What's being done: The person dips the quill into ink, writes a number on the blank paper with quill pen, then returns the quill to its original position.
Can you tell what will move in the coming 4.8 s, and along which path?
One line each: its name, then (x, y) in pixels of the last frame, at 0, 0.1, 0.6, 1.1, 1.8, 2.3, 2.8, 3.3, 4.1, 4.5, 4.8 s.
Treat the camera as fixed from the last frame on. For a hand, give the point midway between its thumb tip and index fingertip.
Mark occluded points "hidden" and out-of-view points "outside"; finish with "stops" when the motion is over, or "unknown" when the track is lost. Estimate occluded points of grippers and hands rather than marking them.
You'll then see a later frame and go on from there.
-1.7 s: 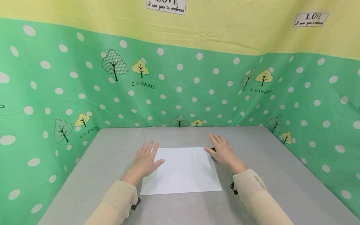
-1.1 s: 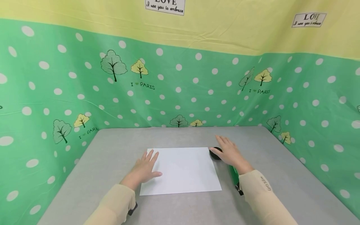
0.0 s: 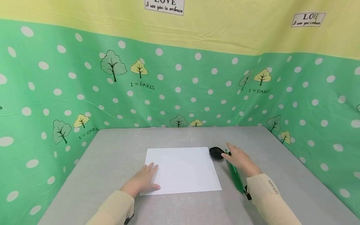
green feather quill pen: (233, 170) (233, 170) (233, 170) (234, 170) (234, 170) (238, 164) (240, 164) (232, 162) (225, 149) (226, 148) (225, 145)
right hand: (223, 149) (224, 151) (227, 164) (228, 168) (230, 168) (230, 159) (230, 153) (228, 153) (229, 154) (227, 153) (226, 153)

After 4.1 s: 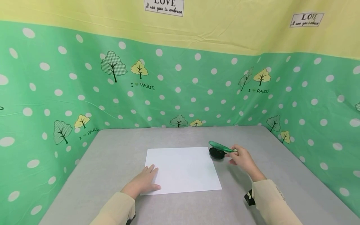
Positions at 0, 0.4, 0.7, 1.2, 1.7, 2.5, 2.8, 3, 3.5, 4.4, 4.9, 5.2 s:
green feather quill pen: (225, 149) (226, 147) (225, 145) (228, 142) (231, 142) (237, 145) (238, 145) (238, 146) (236, 147) (236, 146) (237, 146) (235, 143)
right hand: (229, 154) (227, 153) (226, 152) (226, 153) (225, 153) (226, 151) (226, 151) (226, 152) (226, 153) (226, 153) (227, 152) (223, 148)

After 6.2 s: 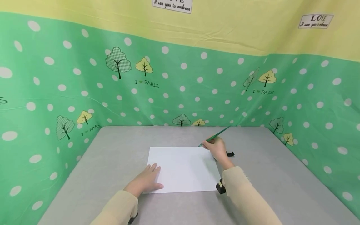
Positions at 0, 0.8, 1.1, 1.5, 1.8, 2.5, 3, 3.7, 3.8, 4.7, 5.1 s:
green feather quill pen: (214, 137) (202, 137) (200, 138) (198, 140) (198, 140) (197, 141) (196, 142) (195, 142) stops
right hand: (203, 143) (191, 144) (189, 145) (188, 146) (188, 147) (187, 147) (187, 148) (186, 149) stops

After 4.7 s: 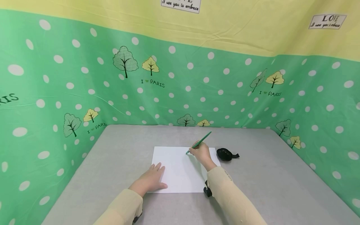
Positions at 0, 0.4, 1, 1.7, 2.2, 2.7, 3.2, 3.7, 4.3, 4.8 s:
green feather quill pen: (199, 143) (198, 144) (198, 145) (199, 147) (199, 149) (200, 150) (201, 153) (203, 155) (204, 158) (206, 160)
right hand: (189, 150) (189, 151) (189, 153) (190, 156) (190, 158) (190, 159) (191, 162) (192, 165) (193, 168) (195, 172)

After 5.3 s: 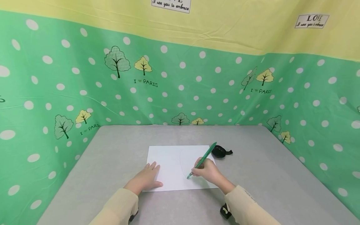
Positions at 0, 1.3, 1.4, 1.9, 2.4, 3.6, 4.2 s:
green feather quill pen: (202, 160) (212, 162) (212, 162) (215, 161) (218, 160) (221, 153) (219, 150)
right hand: (192, 171) (202, 173) (203, 173) (205, 173) (209, 171) (211, 163) (209, 159)

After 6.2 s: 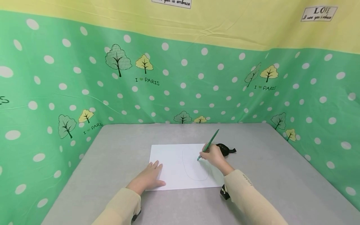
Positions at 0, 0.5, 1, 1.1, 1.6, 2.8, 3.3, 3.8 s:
green feather quill pen: (209, 144) (206, 145) (205, 145) (204, 145) (203, 146) (199, 148) (197, 150) (196, 151)
right hand: (200, 154) (198, 154) (196, 155) (196, 155) (194, 155) (190, 159) stops

